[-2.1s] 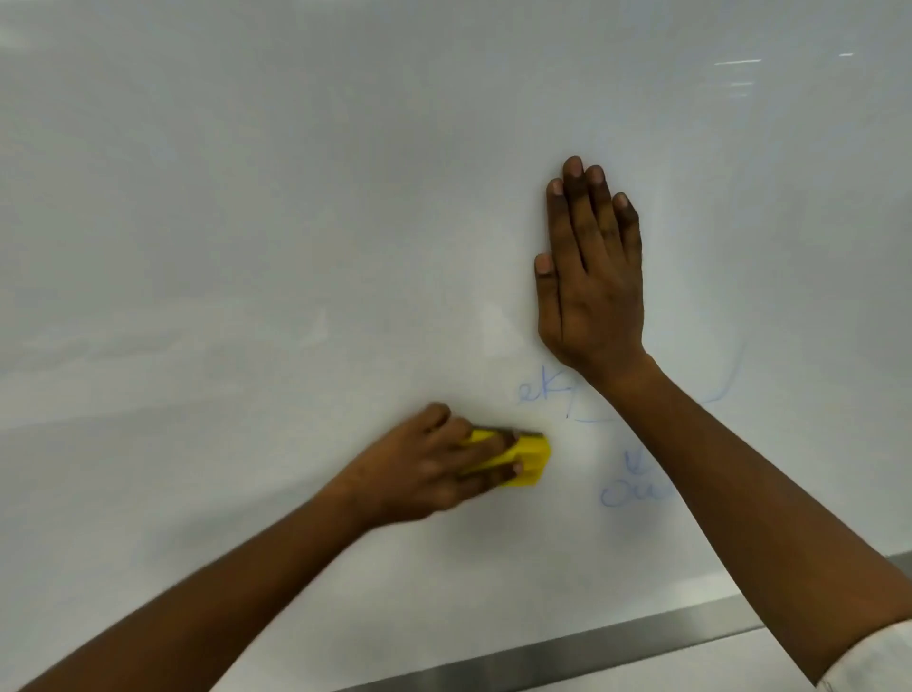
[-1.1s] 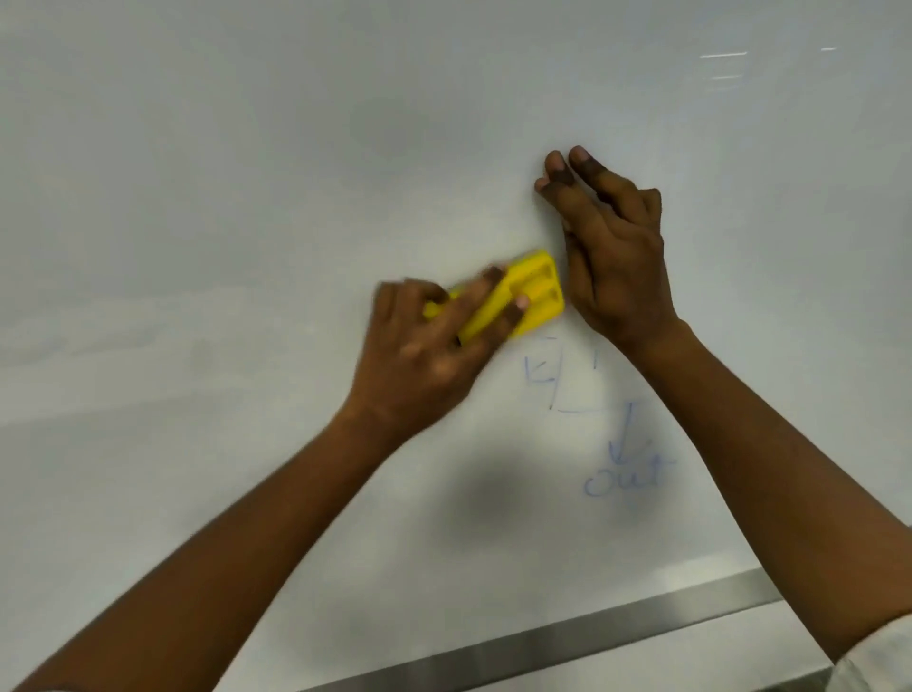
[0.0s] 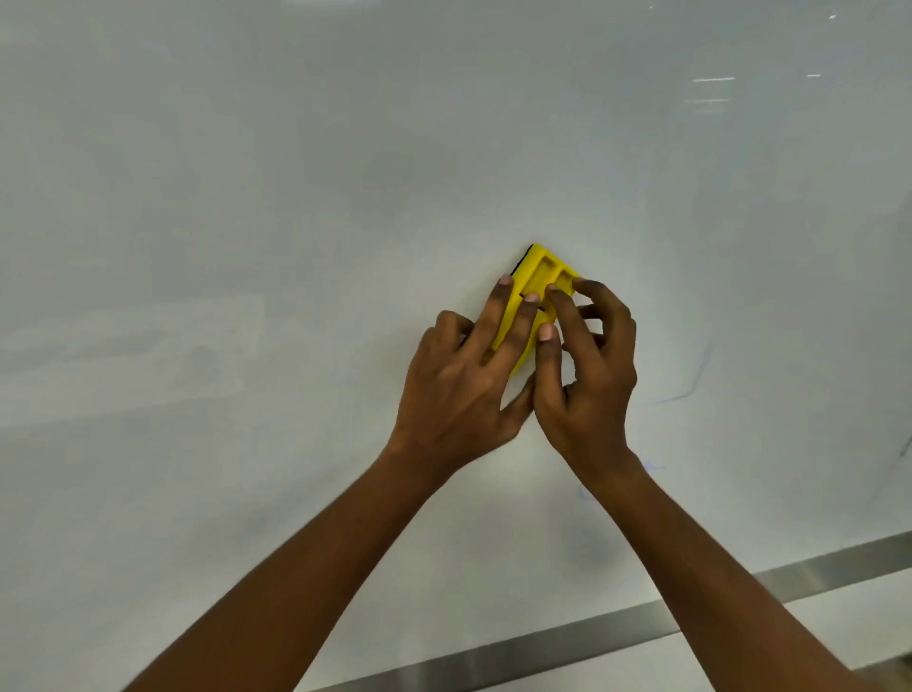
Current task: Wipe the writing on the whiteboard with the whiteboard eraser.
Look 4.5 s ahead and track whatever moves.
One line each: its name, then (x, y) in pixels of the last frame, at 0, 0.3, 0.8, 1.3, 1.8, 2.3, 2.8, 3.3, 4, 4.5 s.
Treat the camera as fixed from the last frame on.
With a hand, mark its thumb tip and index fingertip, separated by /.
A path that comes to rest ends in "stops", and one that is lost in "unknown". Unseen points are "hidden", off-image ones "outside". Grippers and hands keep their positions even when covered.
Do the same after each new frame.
yellow whiteboard eraser: (530, 305) (526, 321) (539, 321) (545, 340) (710, 327) (729, 347) (652, 376) (563, 414) (621, 427) (560, 451)
left hand: (537, 360)/(522, 294) (451, 328)/(435, 252) (415, 280)/(382, 211) (417, 280)/(382, 215) (416, 283)/(381, 217) (416, 283)/(380, 217) (413, 281)/(378, 217) (413, 281)/(376, 217) stops
right hand: (553, 325)/(555, 288) (507, 342)/(557, 292) (511, 322)/(551, 276) (523, 347)/(557, 299) (690, 323)/(739, 303) (714, 341)/(766, 320) (628, 376)/(671, 341) (538, 421)/(559, 384) (596, 429)/(638, 398) (537, 458)/(563, 422)

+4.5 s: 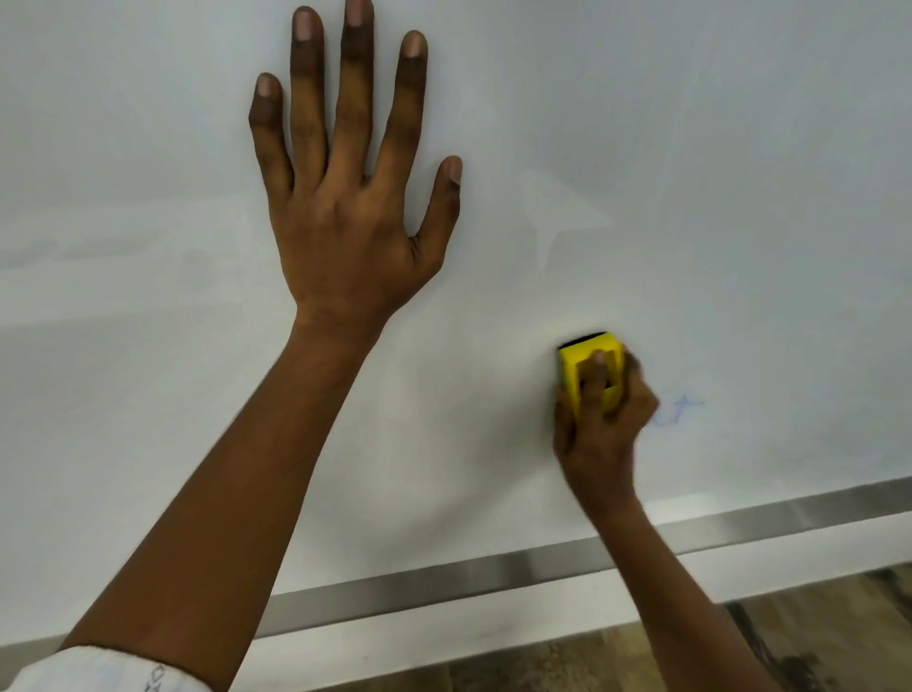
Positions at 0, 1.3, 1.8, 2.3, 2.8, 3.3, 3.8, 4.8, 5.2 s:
yellow whiteboard eraser: (593, 382) (694, 380) (626, 394) (723, 401) (681, 434) (652, 350) (618, 420) (453, 438) (624, 320)
left hand: (424, 146)/(369, 47) (393, 310)/(326, 236) (377, 353)/(323, 306) (380, 356)/(327, 308) (381, 355)/(328, 307) (379, 356)/(327, 308) (383, 356)/(330, 307) (382, 353)/(327, 302) (244, 333)/(151, 272)
right hand: (563, 388)/(602, 350) (672, 380)/(732, 352) (604, 402)/(662, 374) (707, 394)/(767, 390) (679, 423)/(723, 429) (626, 339)/(702, 324) (601, 413)/(659, 413) (444, 447)/(450, 410) (590, 322)/(665, 294)

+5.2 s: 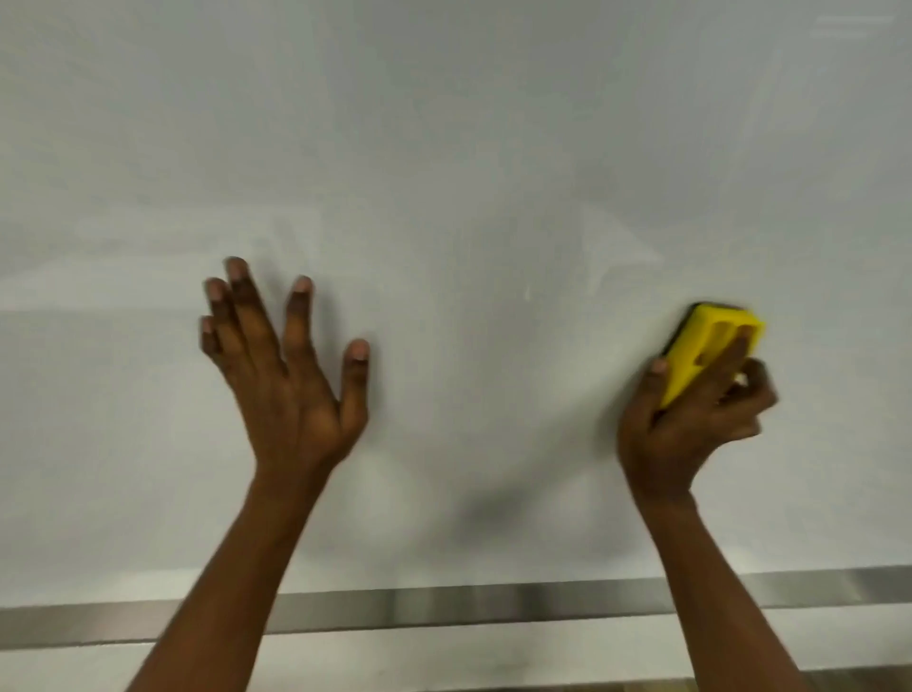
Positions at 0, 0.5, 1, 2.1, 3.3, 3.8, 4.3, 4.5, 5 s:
yellow whiteboard eraser: (703, 358) (377, 466) (676, 177) (319, 206) outside outside outside outside outside
left hand: (347, 336)/(285, 275) (270, 309)/(219, 251) (279, 311)/(222, 248) (186, 208)/(100, 121) (199, 79)/outside (208, 80)/outside (155, 74)/outside (15, 33)/outside outside
right hand: (667, 357)/(748, 336) (388, 473)/(359, 442) (634, 181)/(734, 152) (320, 229)/(310, 146) outside outside outside outside outside

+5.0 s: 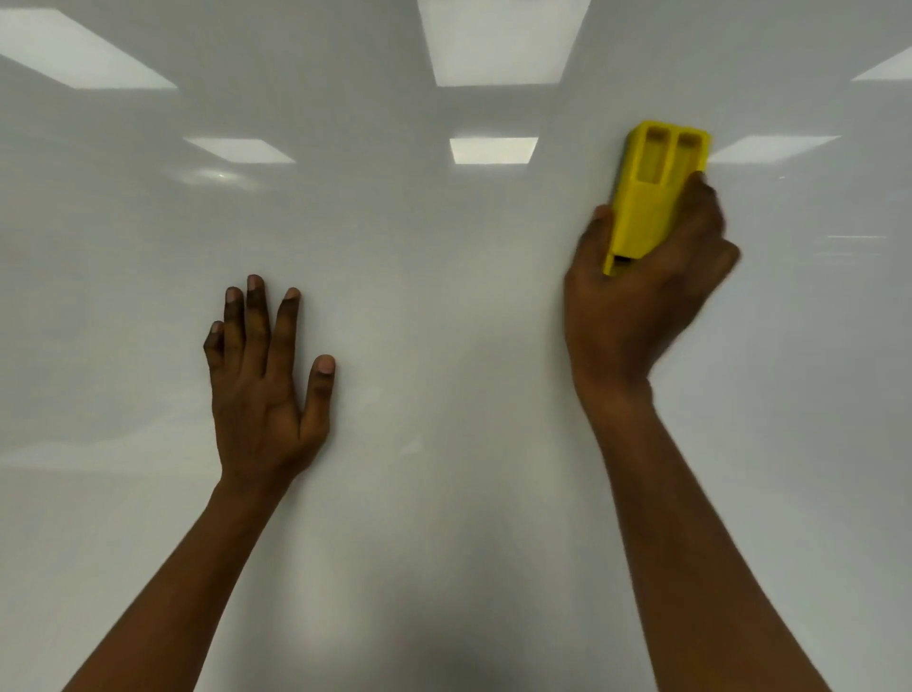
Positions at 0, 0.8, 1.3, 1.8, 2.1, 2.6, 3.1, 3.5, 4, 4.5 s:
yellow whiteboard eraser: (656, 200) (407, 254) (449, 249) (320, 265) (350, 319) (412, 407) (213, 391) (484, 469) (305, 434) (534, 456)
left hand: (317, 350)/(278, 288) (443, 238)/(404, 239) (472, 263)/(423, 224) (358, 285)/(311, 243) (371, 341)/(339, 294) (422, 423)/(401, 381) (244, 388)/(190, 369) (491, 484)/(470, 446) (335, 441)/(280, 413) (544, 466)/(516, 427)
right hand: (613, 211)/(693, 193) (412, 362)/(450, 246) (609, 288)/(658, 227) (603, 294)/(656, 230) (606, 294)/(658, 230) (605, 295)/(657, 231) (604, 295)/(657, 231) (607, 294)/(659, 230) (604, 295)/(655, 231) (590, 455)/(589, 419)

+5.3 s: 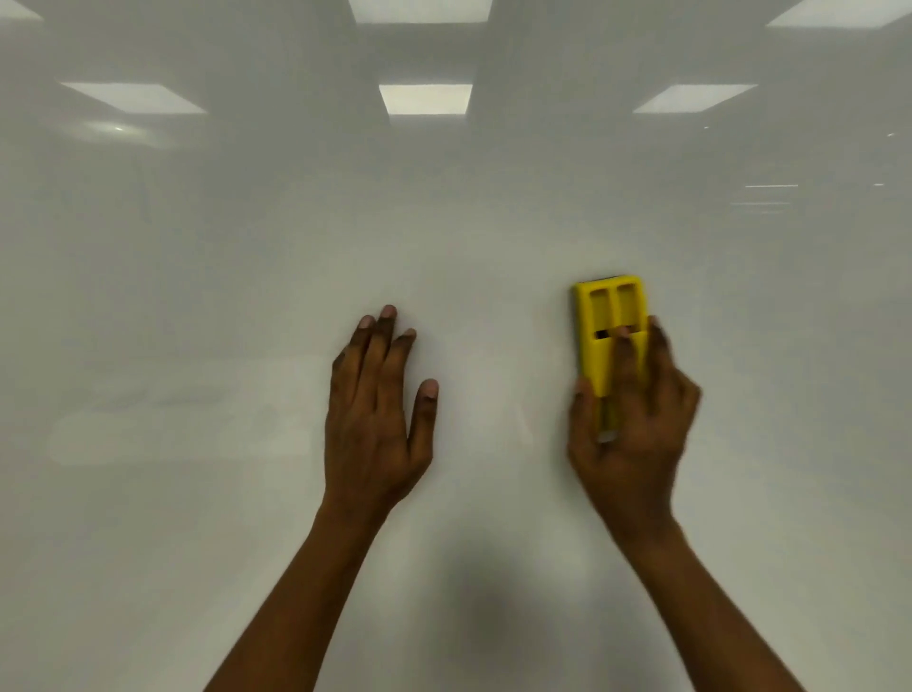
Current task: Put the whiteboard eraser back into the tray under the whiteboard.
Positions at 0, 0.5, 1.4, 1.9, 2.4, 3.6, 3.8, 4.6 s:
yellow whiteboard eraser: (614, 354) (577, 352) (490, 461) (490, 448) (476, 482) outside outside outside
left hand: (424, 377)/(399, 327) (432, 381)/(396, 318) (441, 384)/(408, 329) (473, 490)/(439, 392) (431, 502)/(401, 430) outside outside outside
right hand: (590, 382)/(628, 335) (547, 383)/(588, 338) (479, 501)/(497, 449) (504, 483)/(509, 432) (501, 508)/(520, 436) outside outside outside

